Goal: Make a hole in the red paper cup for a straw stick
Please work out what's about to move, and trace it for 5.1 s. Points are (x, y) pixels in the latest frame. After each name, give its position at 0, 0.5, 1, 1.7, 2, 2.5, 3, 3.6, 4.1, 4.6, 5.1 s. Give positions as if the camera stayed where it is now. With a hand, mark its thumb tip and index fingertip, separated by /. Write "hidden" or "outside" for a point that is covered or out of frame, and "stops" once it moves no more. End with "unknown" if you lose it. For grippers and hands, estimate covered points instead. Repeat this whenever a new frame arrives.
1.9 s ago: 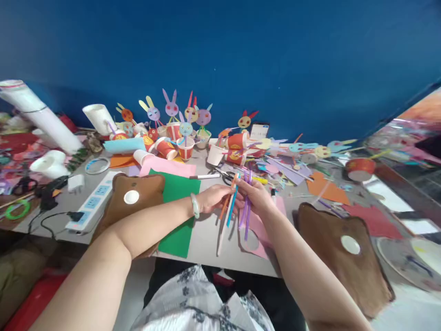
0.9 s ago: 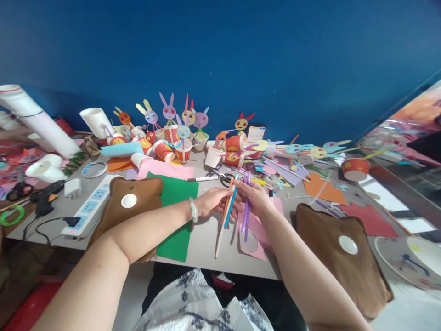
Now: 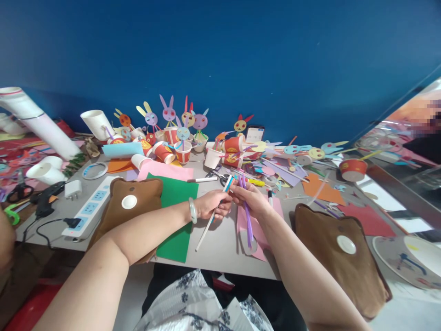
purple and orange straws: (246, 211) (242, 211) (251, 220) (296, 189) (265, 194) (235, 205) (230, 208) (226, 213) (228, 209) stops
blue and white straws: (216, 208) (220, 207) (223, 213) (289, 168) (276, 174) stops
left hand: (232, 199)/(232, 203) (233, 191)/(229, 198) (234, 202)/(226, 207) (227, 178)/(231, 199) (232, 185)/(233, 198) (243, 200)/(232, 201) (239, 196)/(238, 206) (234, 198)/(235, 201) (239, 192)/(237, 199) (236, 190)/(238, 197) (241, 196)/(231, 199)
right hand: (229, 185)/(233, 190) (232, 180)/(239, 190) (228, 188)/(231, 193) (304, 158)/(302, 174) (271, 167)/(273, 168) (234, 181)/(231, 180) (238, 176)/(228, 177) (228, 183)/(219, 186) (231, 181)/(222, 185) (230, 181)/(223, 188) (234, 180)/(224, 183)

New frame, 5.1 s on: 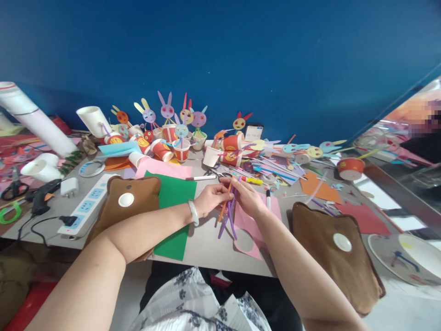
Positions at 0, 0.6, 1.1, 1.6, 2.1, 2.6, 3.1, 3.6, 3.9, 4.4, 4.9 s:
purple and orange straws: (228, 208) (224, 203) (224, 204) (219, 208) stops
left hand: (239, 193)/(229, 197) (237, 188)/(230, 192) (232, 186)/(235, 191) stops

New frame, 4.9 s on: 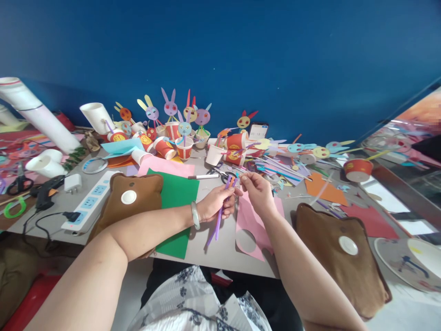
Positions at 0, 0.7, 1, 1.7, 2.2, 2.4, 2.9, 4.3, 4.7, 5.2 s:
right hand: (241, 175)/(240, 181) (236, 180)/(235, 182) (239, 180)/(236, 181) (235, 180)/(235, 186) (235, 180)/(234, 185) (236, 182)/(234, 185) (237, 177)/(236, 187) (240, 177)/(241, 181) (240, 176)/(242, 190) (237, 179)/(236, 185)

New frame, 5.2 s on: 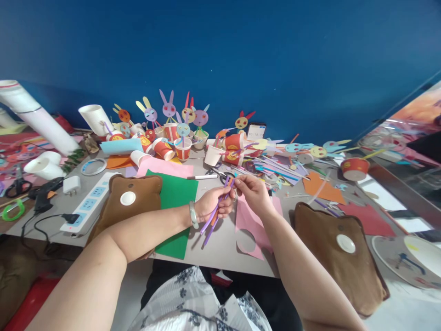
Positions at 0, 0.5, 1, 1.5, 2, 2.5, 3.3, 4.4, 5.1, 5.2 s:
right hand: (235, 179)/(234, 185) (237, 183)/(232, 183) (239, 183)/(232, 182) (241, 174)/(241, 185) (237, 178)/(235, 183) (235, 179)/(236, 183) (256, 172)/(252, 176) (237, 181)/(234, 183) (262, 170)/(260, 180) (269, 167)/(267, 181)

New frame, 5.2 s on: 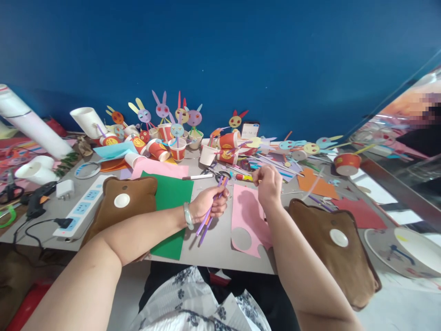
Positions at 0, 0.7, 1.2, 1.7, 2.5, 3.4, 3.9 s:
purple and orange straws: (212, 211) (220, 212) (229, 202) (235, 203) (238, 203) (228, 213) (228, 213)
left hand: (226, 186)/(225, 194) (231, 190)/(233, 195) (236, 193)/(238, 199) (240, 203)/(242, 203) (241, 216)/(245, 213) (239, 197)/(237, 203) (238, 195)/(237, 206)
right hand: (262, 164)/(261, 179) (225, 183)/(230, 193) (233, 178)/(239, 185) (238, 174)/(241, 180) (241, 172)/(245, 179) (227, 186)/(228, 187) (228, 187)/(230, 188)

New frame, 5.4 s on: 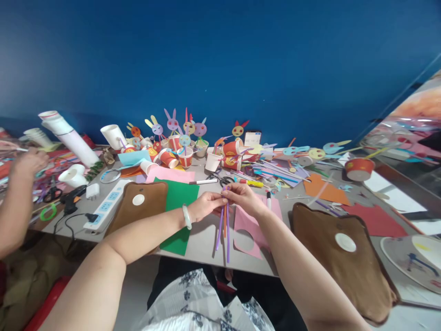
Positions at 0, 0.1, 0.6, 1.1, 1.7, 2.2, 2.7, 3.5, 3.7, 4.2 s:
purple and orange straws: (225, 221) (224, 222) (219, 222) (216, 220) (213, 220) (212, 224) (208, 219) (208, 219) (208, 218) (208, 214)
left hand: (232, 200)/(232, 205) (231, 199)/(231, 205) (228, 200)/(229, 207) (226, 195)/(230, 204) (225, 195)/(226, 203) (224, 196)/(224, 205) (221, 193)/(222, 198) (222, 195)/(221, 200) (223, 195)/(223, 200) (214, 191)/(216, 193)
right hand: (222, 192)/(224, 196) (221, 192)/(223, 196) (221, 193)/(218, 194) (221, 190)/(217, 190) (219, 190)/(217, 189) (218, 190)/(221, 196) (216, 190)/(215, 184) (218, 191)/(214, 189) (219, 190)/(215, 189) (238, 175)/(237, 174)

